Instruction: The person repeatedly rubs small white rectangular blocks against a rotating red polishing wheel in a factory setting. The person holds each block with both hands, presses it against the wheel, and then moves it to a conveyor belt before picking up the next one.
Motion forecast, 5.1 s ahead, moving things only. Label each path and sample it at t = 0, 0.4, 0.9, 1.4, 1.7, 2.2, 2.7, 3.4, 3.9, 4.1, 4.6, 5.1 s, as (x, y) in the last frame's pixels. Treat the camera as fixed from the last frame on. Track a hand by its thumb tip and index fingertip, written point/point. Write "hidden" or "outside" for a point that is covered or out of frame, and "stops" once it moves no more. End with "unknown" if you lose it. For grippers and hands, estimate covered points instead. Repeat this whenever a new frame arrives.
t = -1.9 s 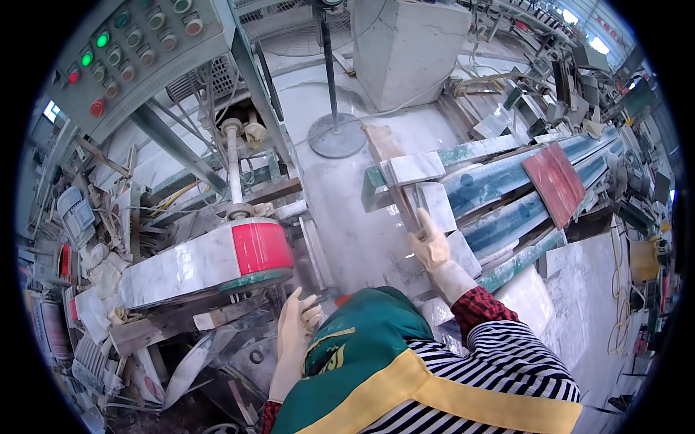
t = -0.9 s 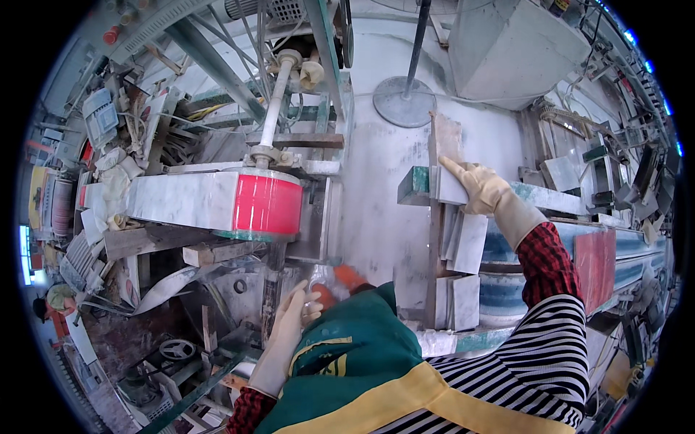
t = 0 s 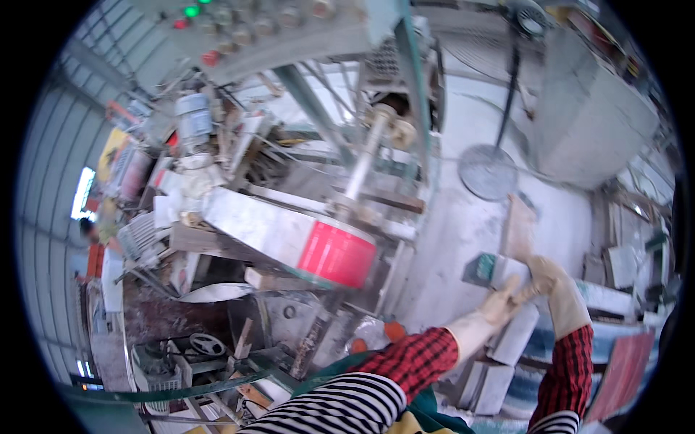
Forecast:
stack of white marble tiles: (510, 276) (510, 276) (420, 291) (277, 321) (245, 327) (238, 331) (241, 337) (240, 340) (245, 332) (250, 333) (255, 341) (249, 348)
white marble tile: hidden hidden hidden hidden hidden hidden (318, 243) (313, 239) (264, 256) stops
left hand: (514, 281)/(517, 283) (516, 279)/(521, 278) (433, 287)/(435, 279) (288, 310)/(313, 294) (262, 315)/(281, 298) (253, 326)/(271, 308) (239, 332)/(258, 315) (239, 334)/(258, 319) (247, 328)/(269, 311) (250, 327)/(273, 311) (255, 332)/(267, 321) (252, 338)/(265, 328)
right hand: (520, 306)/(517, 265) (517, 303)/(519, 262) (428, 303)/(436, 281) (295, 313)/(305, 280) (276, 345)/(265, 287) (277, 326)/(263, 273) (333, 242)/(341, 228) (326, 243)/(348, 221) (268, 336)/(272, 297) (272, 327)/(278, 306) (342, 256)/(345, 241) (335, 242)/(347, 221)

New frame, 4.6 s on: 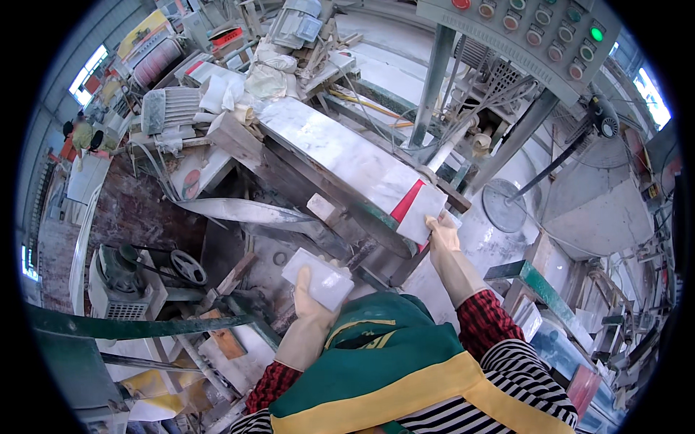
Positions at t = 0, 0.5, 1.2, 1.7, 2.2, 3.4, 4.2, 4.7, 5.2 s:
stack of white marble tiles: (318, 279) (311, 286) (326, 271) (325, 275) (316, 278) (338, 248) (411, 253) (367, 256) (321, 273)
white marble tile: (422, 213) (410, 201) (412, 200) (401, 189) (386, 181) (395, 188) stops
white marble tile: hidden hidden hidden hidden hidden hidden (515, 259) (462, 250) (415, 207)
left hand: (306, 268)/(322, 259) (303, 274)/(319, 267) (300, 257)/(334, 253) (294, 260)/(333, 255) (285, 269)/(318, 254) (337, 243)/(364, 241) (417, 238)/(431, 245) (364, 238)/(383, 241) (312, 259)/(332, 255)
right hand: (426, 218)/(428, 207) (416, 204)/(428, 191) (414, 214)/(435, 199) (395, 202)/(406, 176) (376, 204)/(390, 177) (337, 284)/(350, 225) (485, 264)/(521, 247) (464, 255)/(466, 244) (416, 216)/(423, 201)

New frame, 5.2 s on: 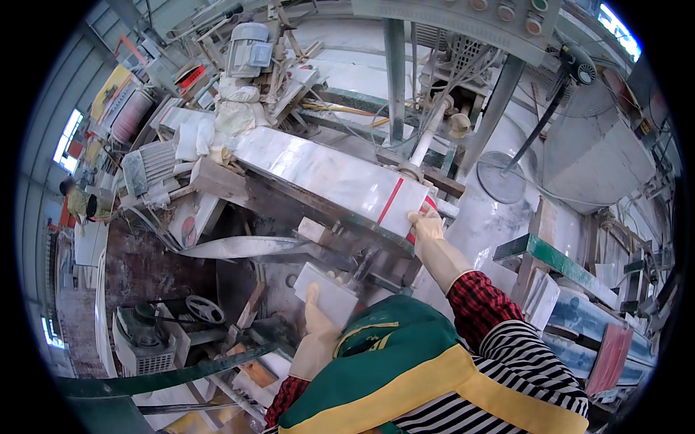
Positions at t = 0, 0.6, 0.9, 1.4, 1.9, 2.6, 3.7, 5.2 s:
stack of white marble tiles: (325, 294) (319, 305) (320, 306) (321, 300) (324, 294) (323, 289) (320, 304) (315, 313)
white marble tile: (404, 207) (402, 203) (399, 201) (399, 199) (387, 200) (387, 200) (387, 200) hidden
white marble tile: hidden hidden hidden hidden hidden hidden (433, 213) (400, 204)
left hand: (313, 283)/(331, 274) (306, 296)/(324, 286) (303, 297)/(325, 286) (292, 296)/(320, 282) (293, 295)/(321, 273) (311, 287)/(331, 266) (306, 300)/(322, 286) (301, 309)/(317, 297)
right hand: (408, 215)/(413, 198) (404, 210)/(421, 195) (401, 213)/(422, 194) (406, 210)/(418, 193) (349, 272)/(351, 238) (333, 308)/(322, 251) (447, 207)/(442, 206) (412, 205)/(419, 191)

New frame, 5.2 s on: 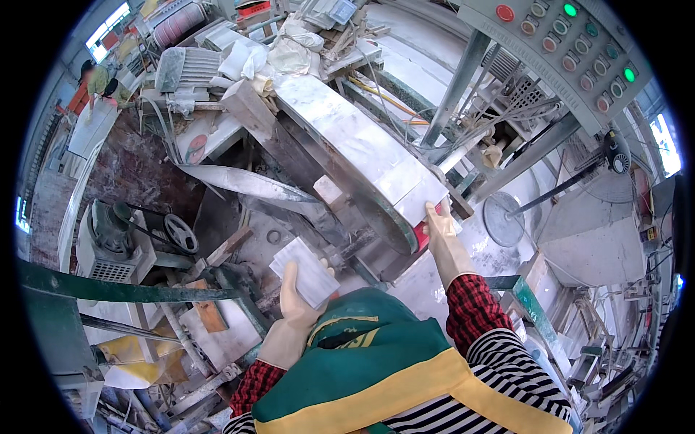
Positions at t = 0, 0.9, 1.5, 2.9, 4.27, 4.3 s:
stack of white marble tiles: (304, 272) (301, 273) (321, 262) (315, 266) stops
white marble tile: hidden hidden hidden (441, 224) (424, 201) (425, 201)
left hand: (292, 263)/(311, 257) (286, 264)/(307, 258) (303, 256)/(334, 248) (300, 250)/(319, 245) stops
right hand: (427, 206)/(438, 196) (403, 218)/(414, 192) (327, 272)/(339, 232) (439, 229)/(453, 218) (419, 207)/(439, 196) (419, 207)/(439, 196)

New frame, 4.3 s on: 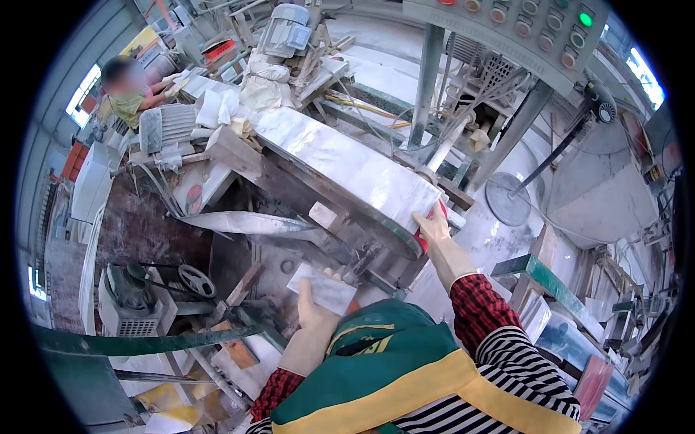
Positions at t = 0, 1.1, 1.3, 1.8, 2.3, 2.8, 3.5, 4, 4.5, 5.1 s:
white marble tile: hidden (333, 281) (345, 283) (390, 255) (428, 218) (422, 211) (420, 210) (418, 207) stops
left hand: (305, 281)/(320, 272) (320, 274)/(341, 268) (327, 273)/(348, 268) (333, 272)/(348, 263) (327, 273)/(340, 268) (322, 278)/(333, 272) stops
right hand: (414, 211)/(432, 195) (347, 289)/(343, 264) (356, 289)/(347, 270) (399, 265)/(396, 243) (430, 230)/(437, 213) (423, 223)/(434, 207) (417, 221)/(433, 204) stops

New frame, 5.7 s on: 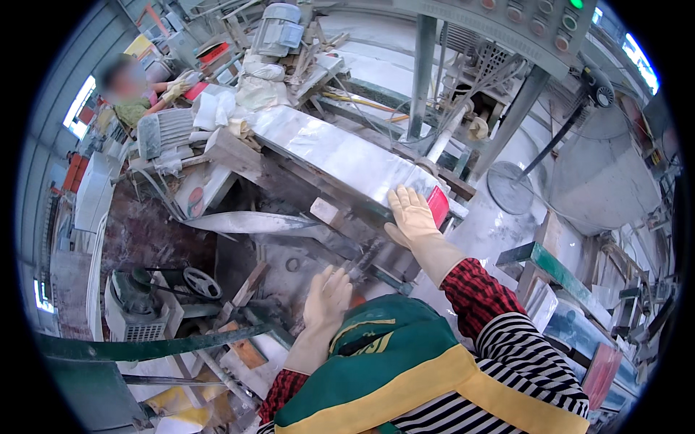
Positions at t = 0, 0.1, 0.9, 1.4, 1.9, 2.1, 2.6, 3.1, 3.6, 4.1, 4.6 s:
second stack of white marble tiles: (539, 303) (539, 303) (547, 308) (542, 305) (547, 302) (549, 303) (552, 299) (543, 296) (538, 295) (531, 289) (512, 287)
left hand: (317, 275)/(331, 269) (320, 273)/(334, 267) (384, 256)/(397, 255) (464, 275)/(460, 272) (528, 300)/(530, 277) (531, 297)/(539, 274) (541, 295)/(544, 282) (526, 292)/(522, 274) (521, 294)/(516, 298) (518, 290)/(512, 299) (492, 287)/(491, 295)
right hand: (390, 226)/(393, 191) (390, 224)/(392, 191) (517, 305)/(546, 301) (525, 312)/(548, 318) (523, 312)/(546, 317) (523, 314)/(545, 317) (523, 309)/(543, 310) (520, 310)/(536, 306) (517, 305)/(532, 307) (507, 307)/(529, 303) (485, 304)/(500, 302)

